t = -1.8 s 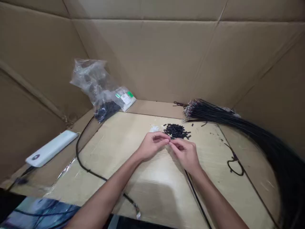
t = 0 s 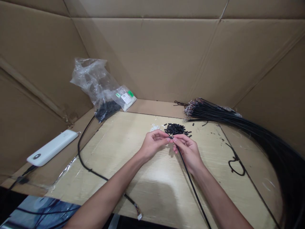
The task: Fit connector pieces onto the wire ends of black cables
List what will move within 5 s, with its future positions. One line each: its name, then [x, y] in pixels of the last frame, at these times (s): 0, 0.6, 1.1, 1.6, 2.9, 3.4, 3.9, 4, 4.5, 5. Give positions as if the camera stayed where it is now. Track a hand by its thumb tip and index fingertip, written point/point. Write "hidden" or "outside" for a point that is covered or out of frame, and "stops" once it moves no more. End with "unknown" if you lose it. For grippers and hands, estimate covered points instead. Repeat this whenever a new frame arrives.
left hand: [174, 140]/[168, 138] [173, 141]/[167, 138] [173, 140]/[168, 139] [173, 140]/[168, 139] [173, 141]/[168, 140] [174, 142]/[169, 139] [174, 141]/[171, 138] [173, 141]/[172, 138] [175, 143]/[174, 141] [168, 132]/[164, 134]
right hand: [172, 139]/[173, 138] [171, 139]/[172, 139] [169, 139]/[171, 141] [170, 140]/[171, 141] [170, 140]/[172, 140] [170, 141]/[172, 141] [169, 141]/[172, 142] [169, 140]/[172, 141] [171, 140]/[173, 139] [174, 136]/[170, 143]

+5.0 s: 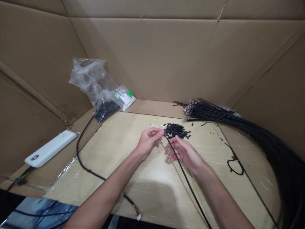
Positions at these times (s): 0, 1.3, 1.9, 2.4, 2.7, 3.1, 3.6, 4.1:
left hand: [167, 132]/[163, 134] [168, 134]/[166, 136] [171, 136]/[167, 138] [170, 136]/[169, 138] [170, 134]/[170, 137] [173, 137]/[168, 142] [173, 137]/[170, 140] [174, 137]/[170, 144]
right hand: [173, 136]/[169, 143] [167, 141]/[165, 149] [167, 140]/[167, 147] [168, 140]/[166, 146] [168, 138]/[165, 144] [168, 140]/[166, 147] stops

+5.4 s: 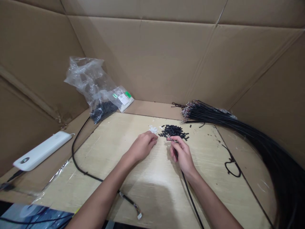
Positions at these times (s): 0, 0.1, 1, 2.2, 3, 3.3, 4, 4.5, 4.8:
single black cable: [185, 179] [186, 179] [185, 181] [187, 184] [187, 186] [187, 186] [187, 182] [186, 181] [185, 180]
left hand: [156, 141]/[159, 142] [160, 137]/[160, 139] [170, 139]/[165, 138] [171, 140]/[165, 139] stops
right hand: [170, 140]/[168, 141] [170, 140]/[169, 142] [169, 138]/[169, 144] [170, 142]/[168, 147] stops

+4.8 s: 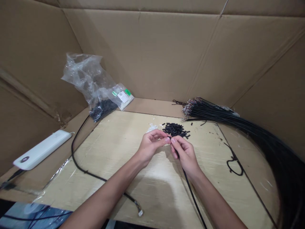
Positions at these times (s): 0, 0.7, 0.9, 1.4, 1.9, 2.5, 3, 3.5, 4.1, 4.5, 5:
single black cable: [187, 179] [187, 179] [187, 179] [187, 179] [187, 179] [190, 180] [188, 179] [185, 177] [186, 174] [182, 175] [182, 175]
left hand: [172, 140]/[167, 138] [172, 139]/[165, 139] [172, 139]/[166, 138] [172, 139]/[166, 139] [172, 139]/[164, 139] [172, 140]/[163, 139] [171, 141]/[166, 139] [172, 142]/[169, 138] [163, 129]/[161, 129] [167, 130]/[164, 133] [168, 132]/[167, 133]
right hand: [171, 137]/[170, 146] [172, 139]/[170, 145] [172, 139]/[170, 145] [171, 139]/[170, 145] [169, 138]/[170, 146] [169, 139]/[169, 146] [168, 139]/[169, 147] [169, 147]/[170, 138] [168, 141]/[165, 149] [166, 143]/[163, 150] [168, 139]/[165, 147]

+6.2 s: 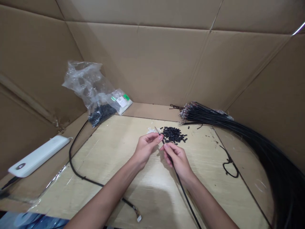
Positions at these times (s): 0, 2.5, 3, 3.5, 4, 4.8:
single black cable: [179, 179] [195, 134] [192, 149] [154, 145] [156, 141] [156, 141]
bundle of black cables: [257, 139] [257, 139] [257, 139] [257, 139] [271, 147] [271, 156]
left hand: [166, 137]/[162, 138] [130, 122]/[131, 123] [143, 122]/[147, 125] [157, 129]/[152, 131] [160, 131]/[154, 139] [160, 132]/[154, 140]

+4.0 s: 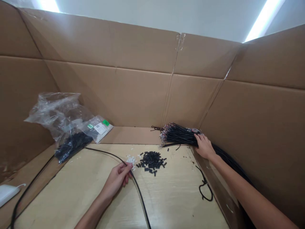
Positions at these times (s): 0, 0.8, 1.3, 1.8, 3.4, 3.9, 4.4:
single black cable: [132, 174] [133, 174] [133, 174] [134, 177] [135, 179] [136, 182] [135, 183]
bundle of black cables: [231, 164] [234, 171] [229, 167] [236, 177] [250, 179] [281, 157] outside
right hand: [197, 147]/[192, 136] [206, 152]/[208, 147] [206, 148]/[209, 145] [204, 154]/[206, 146] [209, 151]/[215, 155] [228, 132]/[242, 131] outside

